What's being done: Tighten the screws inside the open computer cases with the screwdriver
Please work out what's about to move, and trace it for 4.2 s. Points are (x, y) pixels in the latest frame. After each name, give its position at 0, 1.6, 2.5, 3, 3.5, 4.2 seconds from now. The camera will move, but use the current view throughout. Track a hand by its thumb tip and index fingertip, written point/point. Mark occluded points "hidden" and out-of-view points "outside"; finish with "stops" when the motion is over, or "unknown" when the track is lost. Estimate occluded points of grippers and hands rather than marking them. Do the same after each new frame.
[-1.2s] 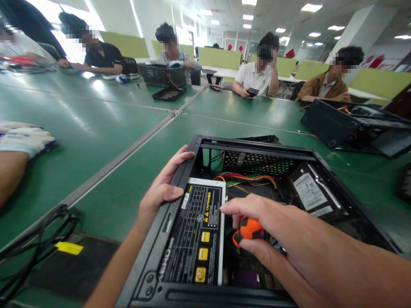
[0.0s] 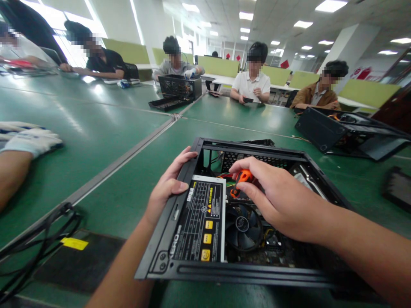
orange and black screwdriver: (242, 181) outside (236, 203) (231, 190) (328, 231) (285, 232)
black computer case with black-labelled power supply: (247, 214) (289, 236) (178, 168) (133, 137) (121, 131) (86, 154)
left hand: (186, 186)/(196, 156) (269, 212)/(256, 196) (203, 159)/(195, 160) (180, 145)/(168, 135) (212, 152)/(207, 138) (282, 236)/(288, 224)
right hand: (241, 186)/(229, 175) (396, 290)/(386, 251) (226, 214)/(244, 173) (219, 210)/(225, 167) (323, 201)/(308, 190) (276, 210)/(271, 218)

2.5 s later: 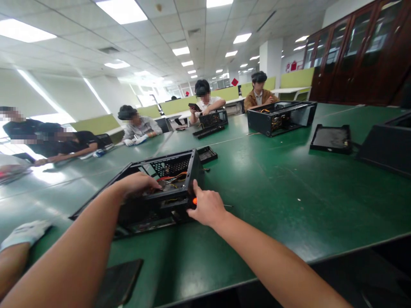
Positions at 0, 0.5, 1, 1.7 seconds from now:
orange and black screwdriver: (195, 201) (191, 195) (258, 191) (233, 205)
black computer case with black-labelled power supply: (145, 195) (112, 189) (98, 186) (82, 204)
left hand: (165, 183)/(162, 186) (147, 181)/(139, 178) (165, 176)/(162, 168) (230, 208)/(231, 199)
right hand: (188, 211)/(195, 180) (184, 211)/(183, 182) (247, 173)/(242, 171) (223, 193)/(223, 200)

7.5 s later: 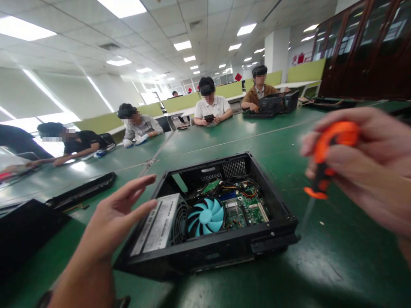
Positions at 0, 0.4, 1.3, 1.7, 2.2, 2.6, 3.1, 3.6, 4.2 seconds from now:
orange and black screwdriver: (324, 171) (217, 174) (219, 184) (218, 185) (224, 203) (216, 204) (224, 213) (171, 223) (181, 234)
left hand: (158, 202)/(154, 179) (149, 209)/(153, 189) (149, 209)/(154, 190) (148, 210)/(154, 191) (149, 211)/(154, 193) unknown
right hand: (295, 157)/(286, 139) (217, 175)/(211, 172) (213, 187)/(217, 184) (218, 181)/(210, 174) (232, 202)/(217, 198) (223, 204)/(209, 203) (223, 218)/(219, 218) (175, 227)/(165, 227) (180, 245)/(181, 236)

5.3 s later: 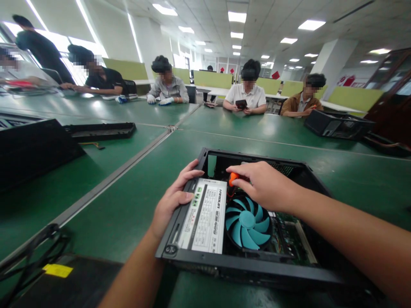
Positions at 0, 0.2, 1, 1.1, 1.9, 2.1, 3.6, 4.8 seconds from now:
orange and black screwdriver: (233, 181) (231, 181) outside outside (311, 236) (283, 221) (306, 242) (287, 223)
black computer case with teal fan: (250, 218) (250, 218) (263, 222) (263, 222) (270, 232) (249, 225) hidden hidden
left hand: (192, 195)/(203, 175) (192, 196)/(203, 176) (213, 196)/(216, 170) (254, 215)/(248, 186) (262, 205)/(250, 208) (260, 203)/(249, 206) (243, 206)/(243, 190) (268, 223)/(264, 229)

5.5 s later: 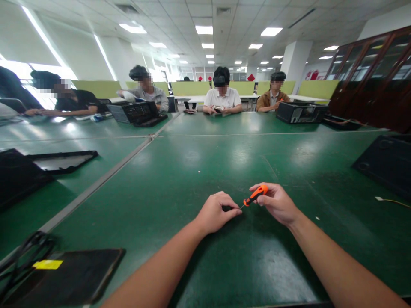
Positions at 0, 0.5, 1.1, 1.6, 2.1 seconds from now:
orange and black screwdriver: (252, 198) (239, 203) (247, 190) (252, 182) (243, 197)
left hand: (243, 212)/(242, 213) (230, 193)/(227, 200) (228, 192)/(229, 197) unknown
right hand: (254, 199)/(252, 191) (247, 214)/(244, 206) (256, 193)/(256, 196) (261, 188)/(260, 187) (252, 200)/(251, 198)

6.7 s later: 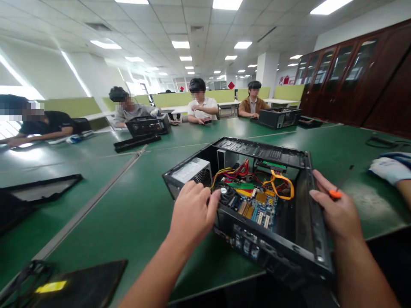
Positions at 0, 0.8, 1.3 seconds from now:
orange and black screwdriver: (335, 193) (309, 173) (306, 166)
black computer case with orange cables: (254, 197) (249, 196) (241, 196)
left hand: (218, 195)/(210, 209) (221, 214)/(231, 184) (212, 196)/(235, 194)
right hand: (308, 189)/(313, 172) (305, 163)/(297, 158) (295, 164)/(295, 156)

